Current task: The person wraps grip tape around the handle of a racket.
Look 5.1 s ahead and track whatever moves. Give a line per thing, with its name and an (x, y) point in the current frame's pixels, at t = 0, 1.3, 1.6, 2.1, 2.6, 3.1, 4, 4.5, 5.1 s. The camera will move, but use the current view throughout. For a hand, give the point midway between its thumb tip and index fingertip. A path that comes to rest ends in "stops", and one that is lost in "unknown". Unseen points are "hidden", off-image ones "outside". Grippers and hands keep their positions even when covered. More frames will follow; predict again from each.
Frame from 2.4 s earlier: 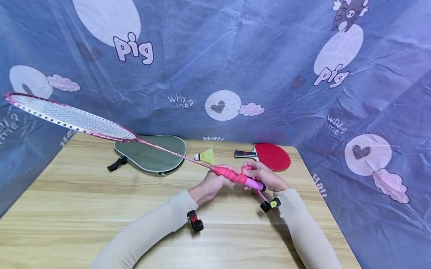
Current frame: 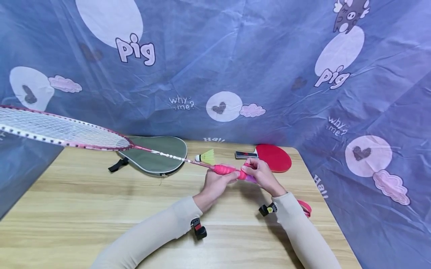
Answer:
pink and white badminton racket: (134, 146) (137, 144) (133, 149) (130, 153) (132, 154) (133, 149) (133, 144) (131, 151) (140, 133)
right hand: (248, 170) (251, 171) (250, 170) (250, 171) (252, 173) stops

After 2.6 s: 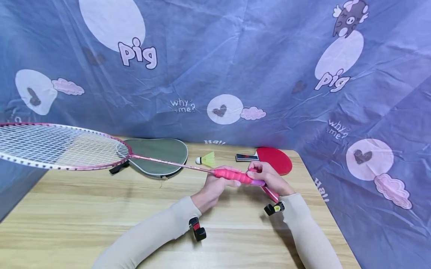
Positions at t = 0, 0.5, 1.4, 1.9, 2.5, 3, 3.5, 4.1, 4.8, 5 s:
pink and white badminton racket: (133, 155) (134, 151) (134, 146) (132, 152) (141, 135) (138, 133) (137, 137) (129, 152) (129, 153) (131, 148)
left hand: (245, 178) (246, 181) (243, 174) (245, 177) (243, 169) (240, 169) (243, 173) (246, 176) (243, 171) (243, 172)

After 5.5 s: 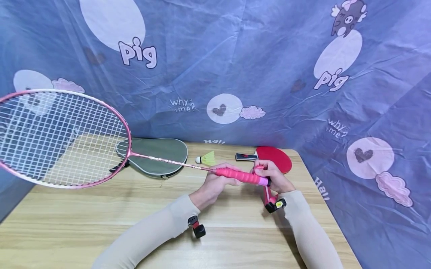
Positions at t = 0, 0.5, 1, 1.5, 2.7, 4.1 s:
left hand: (244, 177) (244, 173) (239, 168) (242, 174) (238, 167) (241, 171)
right hand: (262, 173) (259, 173) (255, 172) (258, 170) (256, 164) (256, 165)

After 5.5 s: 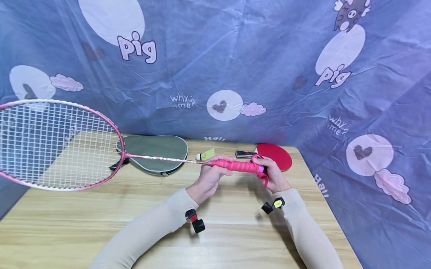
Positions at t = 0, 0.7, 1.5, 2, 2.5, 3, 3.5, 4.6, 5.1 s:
pink and white badminton racket: (127, 155) (128, 158) (126, 162) (126, 152) (128, 163) (126, 146) (129, 150) (125, 161) (131, 163)
left hand: (238, 166) (236, 162) (237, 168) (236, 162) (237, 169) (232, 155) (233, 159) (235, 169) (238, 163)

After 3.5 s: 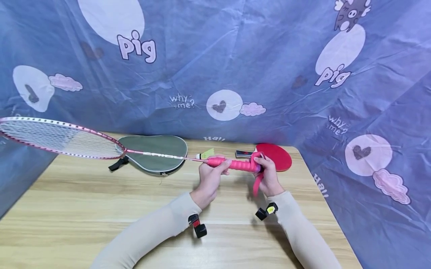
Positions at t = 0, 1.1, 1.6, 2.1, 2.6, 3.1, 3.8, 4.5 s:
pink and white badminton racket: (128, 151) (125, 162) (130, 164) (129, 155) (127, 159) (131, 156) (129, 165) (131, 164)
left hand: (233, 160) (235, 169) (238, 163) (234, 160) (235, 168) (234, 160) (234, 171) (233, 160)

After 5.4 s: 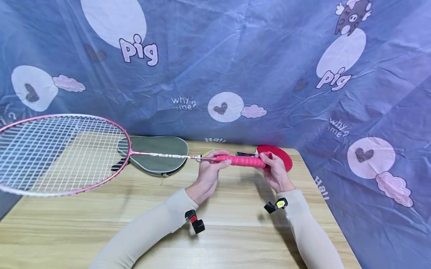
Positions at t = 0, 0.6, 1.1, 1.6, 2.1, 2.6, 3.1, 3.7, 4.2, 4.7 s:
pink and white badminton racket: (133, 153) (133, 153) (137, 143) (133, 140) (135, 137) (135, 141) (129, 145) (133, 143) (131, 150) (131, 150)
pink grip tape: (244, 161) (243, 164) (244, 168) (243, 170) (243, 171) (242, 172) (242, 170) stops
left hand: (234, 158) (232, 159) (234, 161) (233, 165) (234, 167) (235, 168) (232, 169) (235, 161) (234, 164) (234, 167)
right hand: (265, 154) (266, 159) (266, 165) (267, 166) (268, 166) (264, 166) stops

